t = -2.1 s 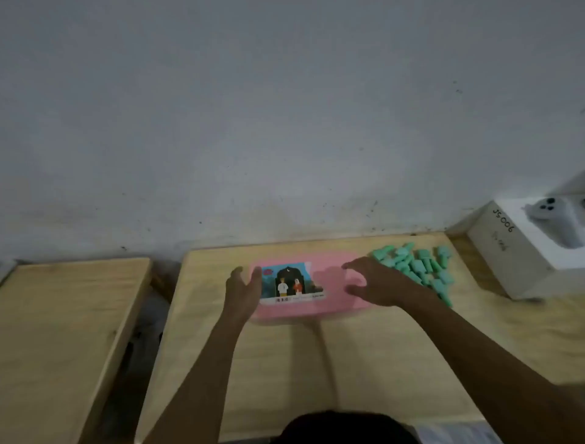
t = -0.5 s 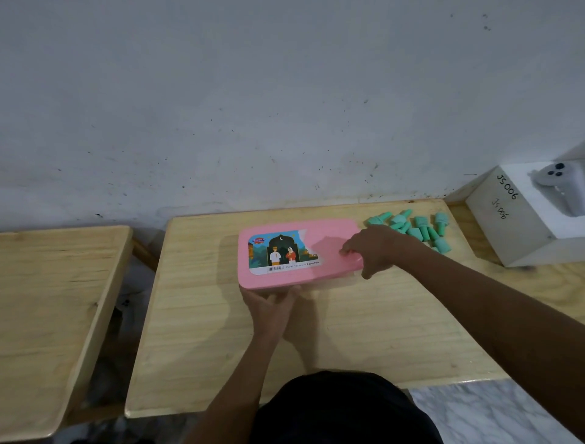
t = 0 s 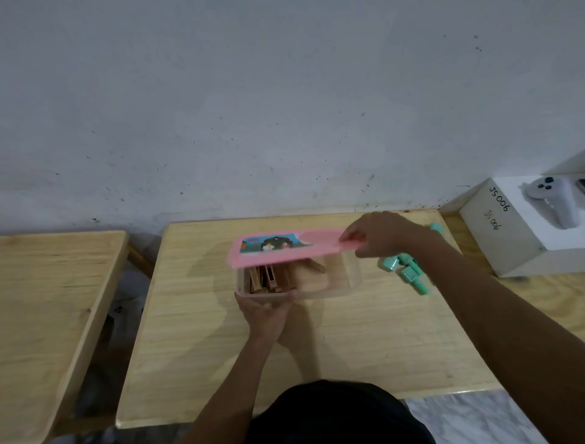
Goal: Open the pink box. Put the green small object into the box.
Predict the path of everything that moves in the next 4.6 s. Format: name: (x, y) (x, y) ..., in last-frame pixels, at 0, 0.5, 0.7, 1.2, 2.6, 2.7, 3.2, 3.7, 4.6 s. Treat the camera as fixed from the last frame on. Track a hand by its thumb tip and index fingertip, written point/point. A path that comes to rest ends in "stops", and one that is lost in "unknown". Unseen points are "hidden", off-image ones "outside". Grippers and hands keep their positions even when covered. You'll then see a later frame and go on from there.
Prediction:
pink lid with picture sticker: (294, 246) (285, 206) (240, 241) (183, 276) (204, 306) stops
small green bottle: (391, 263) (391, 263) (391, 263) (391, 263) (391, 263) (391, 263) (394, 262) (398, 261) (325, 235)
small green bottle: (414, 279) (414, 279) (414, 279) (414, 279) (414, 279) (414, 279) (415, 274) (426, 275) (345, 240)
slim wooden block: (314, 265) (314, 265) (306, 263) (292, 258) (282, 268) stops
left hand: (299, 292)/(246, 280) (223, 251)/(219, 263) (236, 233)/(245, 237) (147, 271)/(152, 277) (351, 243)/(353, 244) (377, 250)/(373, 246) (403, 254)/(391, 252) (403, 249)/(395, 251) (329, 230)/(321, 225)
right hand: (355, 250)/(337, 237) (303, 215)/(301, 203) (261, 259)/(251, 248) (283, 282)/(281, 266) (438, 292)/(434, 285) (441, 294)/(438, 289) (421, 277)/(420, 279) (429, 269)/(428, 270) (347, 239)/(345, 234)

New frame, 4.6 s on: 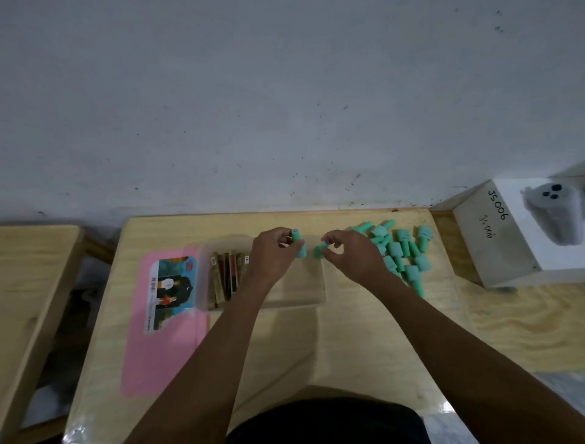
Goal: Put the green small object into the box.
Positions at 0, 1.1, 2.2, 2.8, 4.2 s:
small green bottle: (390, 265) (390, 265) (390, 265) (399, 259) (295, 263)
small green bottle: (414, 278) (414, 278) (414, 278) (417, 271) (318, 256)
left hand: (302, 240)/(295, 233) (303, 251)/(304, 249) (388, 284)/(397, 266) (402, 260)/(398, 270) (298, 253)/(289, 255)
right hand: (323, 250)/(322, 243) (323, 250)/(322, 242) (410, 294)/(424, 283) (427, 286)/(429, 280) (323, 250)/(324, 249)

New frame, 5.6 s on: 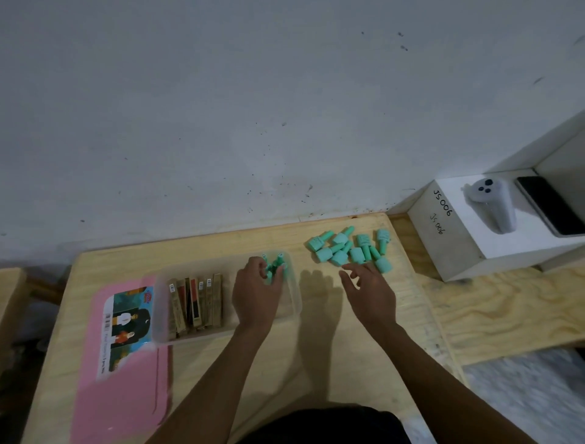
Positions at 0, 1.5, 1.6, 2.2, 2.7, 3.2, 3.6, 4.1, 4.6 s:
small green bottle: (327, 253) (312, 252) (297, 260) (256, 278) (270, 277) hidden hidden hidden hidden
small green bottle: (381, 262) (353, 262) (337, 265) (281, 276) (282, 273) hidden hidden hidden hidden
small green bottle: (318, 242) (318, 242) (318, 242) (318, 242) (318, 242) (318, 242) (324, 236) (327, 226) (262, 260)
small green bottle: (357, 256) (357, 256) (357, 256) (357, 256) (357, 256) (357, 256) (358, 260) (368, 251) (309, 277)
left hand: (281, 267)/(268, 268) (313, 239)/(311, 242) (302, 248)/(295, 252) (261, 279)/(256, 274) (269, 289)/(274, 276) (304, 265)/(297, 260) (328, 244)/(319, 227) (322, 219)/(332, 224) (265, 250)/(265, 251)
right hand: (342, 272)/(343, 265) (357, 250)/(347, 252) (336, 254)/(332, 261) (286, 288)/(288, 278) (289, 277)/(288, 265) (364, 265)/(368, 259) (361, 267)/(365, 265) (387, 245)/(375, 255) (327, 265)/(320, 274)

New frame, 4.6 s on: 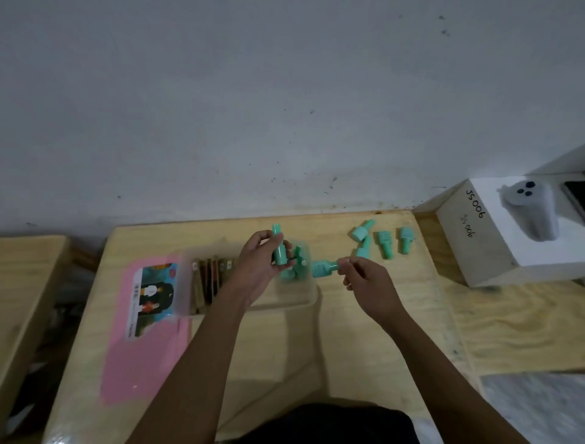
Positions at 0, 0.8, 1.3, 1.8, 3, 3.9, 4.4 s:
small green bottle: (279, 247) (283, 274) (284, 281) (287, 277) hidden hidden hidden
small green bottle: (324, 268) (297, 266) (293, 266) (299, 271) hidden hidden hidden
small green bottle: (364, 250) (364, 250) (364, 250) (364, 250) (364, 250) (364, 243) (310, 246)
small green bottle: (385, 242) (385, 242) (385, 242) (385, 242) (385, 242) (395, 253) (357, 261)
left hand: (282, 237)/(282, 239) (283, 278)/(285, 271) (285, 287)/(292, 280) (286, 279)/(290, 266) (320, 269)/(321, 259) (368, 245)/(367, 248) (317, 235)/(320, 243)
right hand: (343, 258)/(336, 265) (297, 272)/(300, 257) (288, 267)/(287, 258) (303, 267)/(304, 260) (383, 270)/(385, 268) (405, 252)/(406, 251) (369, 252)/(372, 241)

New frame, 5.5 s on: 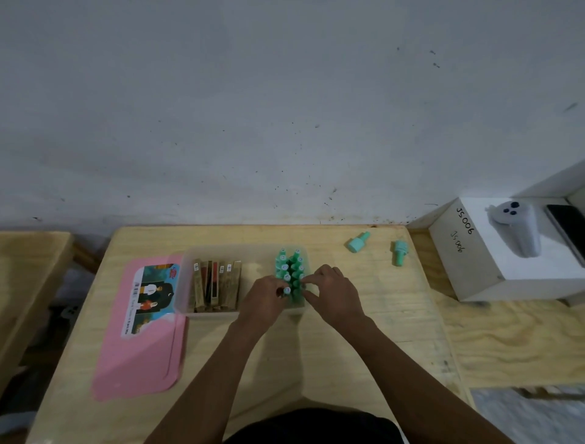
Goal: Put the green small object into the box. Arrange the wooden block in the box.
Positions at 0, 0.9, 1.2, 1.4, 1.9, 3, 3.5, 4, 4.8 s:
small green bottle: (358, 243) (358, 243) (358, 243) (358, 243) (362, 236) (276, 285) (284, 296) (287, 296) hidden
small green bottle: (400, 251) (400, 251) (400, 251) (400, 251) (394, 253) (298, 296) (298, 296) (298, 293) hidden
left hand: (286, 296)/(290, 297) (328, 273)/(319, 266) (374, 257)/(361, 241) (374, 248)/(354, 232) (365, 240)/(359, 240) (278, 281)/(275, 274) (284, 304)/(285, 307) (287, 302)/(289, 305) (236, 274)/(236, 274)
right hand: (303, 289)/(301, 276) (382, 277)/(379, 271) (407, 268)/(408, 267) (403, 258)/(409, 259) (398, 255)/(400, 262) (303, 296)/(300, 287) (309, 291)/(307, 290) (302, 279)/(298, 274) (282, 268)/(280, 263)

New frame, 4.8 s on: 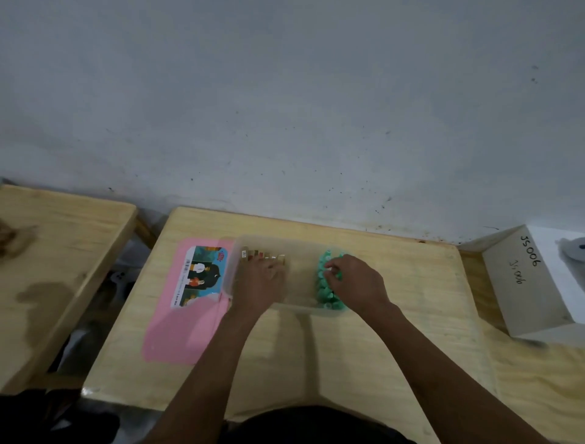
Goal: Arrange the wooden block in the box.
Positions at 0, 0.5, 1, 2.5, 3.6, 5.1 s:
wooden block with red and black side: (259, 271) (259, 271) (259, 271) (253, 263) (266, 269) (239, 274)
left hand: (282, 267)/(282, 268) (226, 270)/(226, 269) stops
right hand: (327, 269)/(324, 263) (254, 282)/(252, 279) (249, 275)/(265, 276) (242, 261)/(248, 251) (258, 249)/(252, 260) (248, 267)/(252, 268)

